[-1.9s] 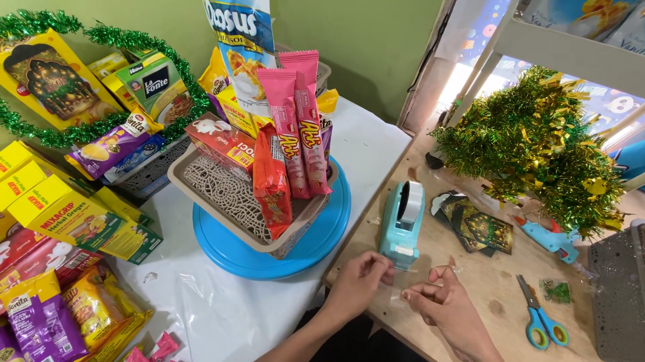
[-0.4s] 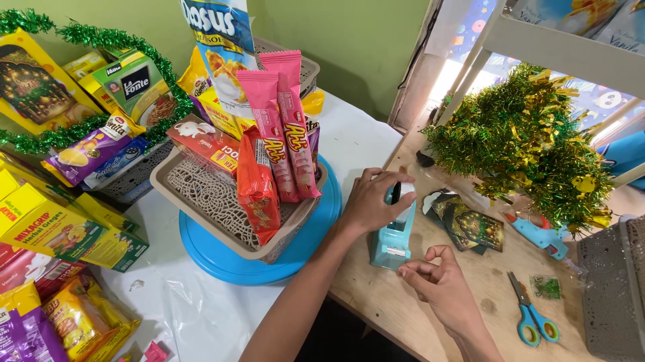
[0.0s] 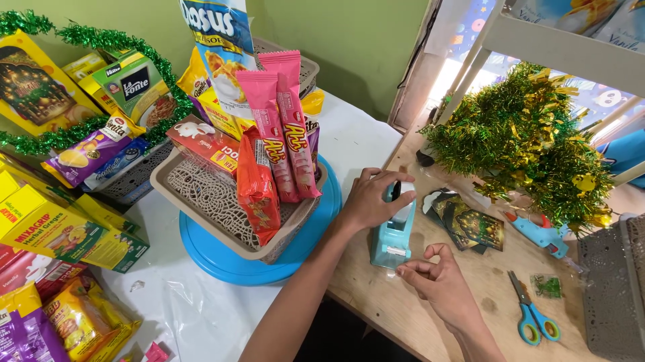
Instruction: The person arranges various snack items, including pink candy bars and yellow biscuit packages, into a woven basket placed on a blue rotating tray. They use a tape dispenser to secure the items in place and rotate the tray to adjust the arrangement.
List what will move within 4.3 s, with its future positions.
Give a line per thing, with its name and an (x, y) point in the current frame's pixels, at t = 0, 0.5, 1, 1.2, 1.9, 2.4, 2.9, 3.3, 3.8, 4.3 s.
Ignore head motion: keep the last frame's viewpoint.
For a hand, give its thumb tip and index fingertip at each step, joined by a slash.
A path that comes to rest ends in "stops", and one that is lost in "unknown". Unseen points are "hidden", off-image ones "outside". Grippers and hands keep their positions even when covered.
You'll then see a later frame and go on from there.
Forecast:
left hand: (412, 197)/(413, 182) (410, 203)/(414, 185) (410, 207)/(414, 186) (410, 210)/(415, 188) (409, 250)/(383, 188) (407, 257)/(376, 190) (384, 227)/(376, 192) (404, 264)/(386, 188) (404, 255)/(386, 189) (405, 255)/(386, 189)
right hand: (405, 268)/(426, 258) (403, 276)/(426, 264) (399, 273)/(424, 262) (398, 272)/(422, 262) (398, 275)/(420, 264) (399, 276)/(420, 265) stops

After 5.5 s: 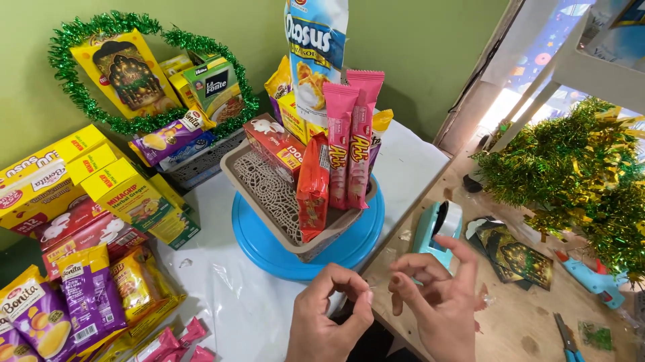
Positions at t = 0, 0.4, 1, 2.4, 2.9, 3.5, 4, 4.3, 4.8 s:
clear tape strip: (381, 286) (376, 214) (376, 157) (361, 140) (365, 140) (362, 150) (361, 151) hidden hidden
left hand: (366, 295)/(362, 296) (360, 218)/(354, 220) (358, 162)/(353, 173) (354, 152)/(337, 153) (356, 156)/(336, 148) (354, 166)/(326, 127) (355, 167)/(332, 129) (353, 163)/(313, 123) (291, 246)/(268, 220)
right hand: (398, 276)/(433, 245) (394, 210)/(397, 201) (387, 148)/(389, 150) (380, 130)/(390, 114) (385, 129)/(389, 109) (373, 147)/(390, 114) (369, 147)/(391, 115) (382, 143)/(391, 117) (391, 136)/(389, 120)

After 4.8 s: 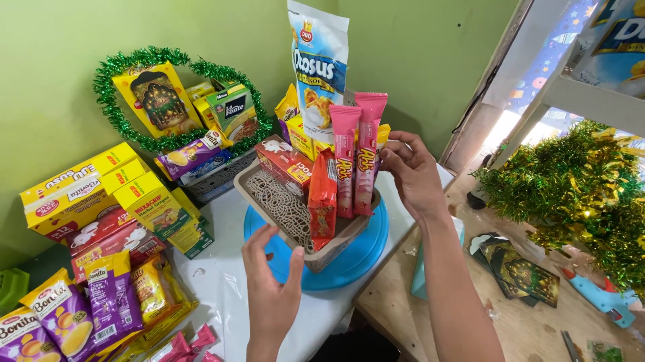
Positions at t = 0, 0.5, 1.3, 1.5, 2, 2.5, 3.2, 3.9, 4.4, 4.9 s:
pink Ahh snack bar: (367, 155) (368, 121) (368, 121) (368, 121) (368, 121) (374, 145) stops
left hand: (296, 249)/(277, 226) (373, 288)/(329, 244) (309, 282)/(286, 259) (310, 290)/(297, 268) (324, 291)/(301, 262) (334, 293)/(314, 264) (338, 292)/(321, 266) (380, 304)/(377, 294) (382, 290)/(378, 274) (404, 305)/(403, 289)
right hand: (388, 151)/(387, 137) (395, 211)/(395, 199) (429, 242)/(428, 218) (496, 241)/(495, 226) (421, 258)/(425, 230) (374, 199)/(382, 189) (364, 202)/(372, 183) (451, 223)/(451, 213) (460, 286)/(462, 271) (452, 273)/(463, 266)

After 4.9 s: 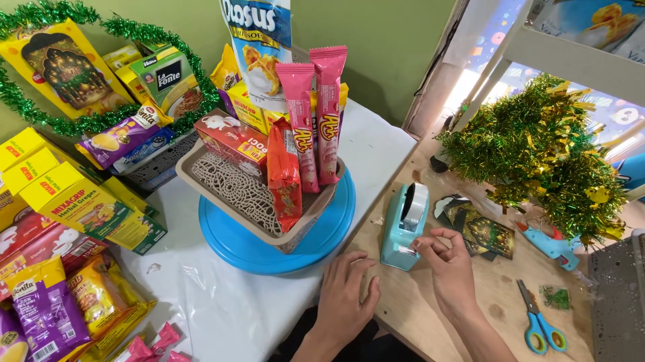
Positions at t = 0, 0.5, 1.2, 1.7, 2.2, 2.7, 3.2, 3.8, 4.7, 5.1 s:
pink Ahh snack bar: (301, 130) (301, 130) (301, 130) (301, 130) (301, 130) (301, 130) (301, 130) (300, 111) (299, 123) (298, 124)
clear tape strip: (408, 244) (416, 243) (409, 265) (410, 266) (405, 265) (390, 271) (333, 161) (330, 130) (313, 129) (313, 130)
left hand: (376, 279)/(374, 265) (394, 285)/(397, 265) (395, 281)/(399, 263) (412, 258)/(404, 264) (404, 257)/(404, 262) (386, 274)/(383, 261) (319, 175)/(285, 132) (328, 134)/(317, 138) (302, 131)/(282, 122) (291, 134)/(278, 110)
right hand: (420, 241)/(431, 233) (432, 240)/(447, 240) (419, 270)/(448, 268) (415, 272)/(440, 268) (406, 272)/(415, 245) (386, 286)/(412, 257) (348, 151)/(377, 100) (341, 128)/(360, 57) (323, 130)/(344, 62) (326, 131)/(347, 77)

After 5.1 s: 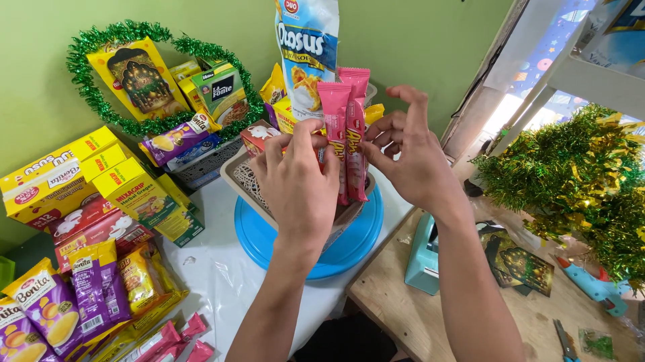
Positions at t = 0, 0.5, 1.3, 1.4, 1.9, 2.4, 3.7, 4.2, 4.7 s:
beige woven basket of snacks: (267, 192) (267, 192) (267, 192) (267, 192) (299, 210) stops
blue rotating tray: (309, 228) (309, 228) (309, 228) (310, 237) (306, 245) stops
pink Ahh snack bar: (337, 139) (338, 139) (337, 147) (337, 147) (337, 147) (337, 147) (332, 93) stops
pink Ahh snack bar: (356, 136) (358, 136) (356, 139) (356, 139) (356, 139) (356, 139) (345, 79) stops
left hand: (329, 148)/(320, 126) (327, 150)/(321, 124) (304, 150)/(298, 123) (273, 166)/(249, 138) (282, 276)/(281, 265) (284, 281)/(280, 272) (286, 284)/(284, 273) (291, 287)/(290, 271) (290, 287)/(290, 273)
right hand: (362, 147)/(386, 99) (374, 131)/(390, 107) (359, 227)/(356, 222) (328, 295)/(328, 255) (354, 291)/(359, 253) (349, 289)/(355, 256) (348, 77)/(350, 31) (340, 313)/(335, 278) (341, 313)/(332, 277)

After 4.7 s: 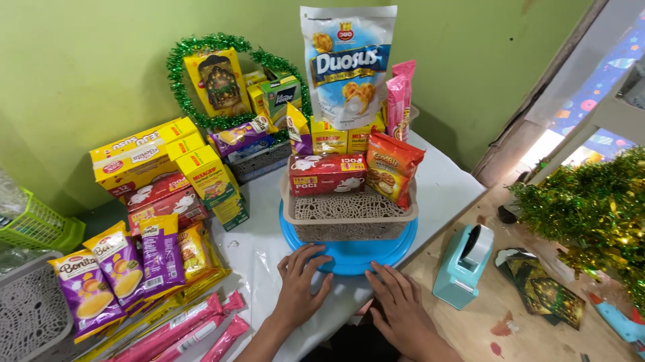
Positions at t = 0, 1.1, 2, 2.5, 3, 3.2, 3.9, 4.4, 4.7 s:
purple and yellow Bonita packet: (162, 255) (162, 255) (162, 255) (153, 248) (165, 256) (167, 273) (167, 266) (160, 260) (149, 255)
left hand: (330, 275)/(331, 262) (330, 271)/(329, 257) (256, 264)/(252, 251) (152, 261)/(128, 252) (166, 232)/(152, 237) (193, 216)/(178, 196) (178, 220)/(172, 211) (152, 211)/(159, 209) (128, 210)/(136, 206)

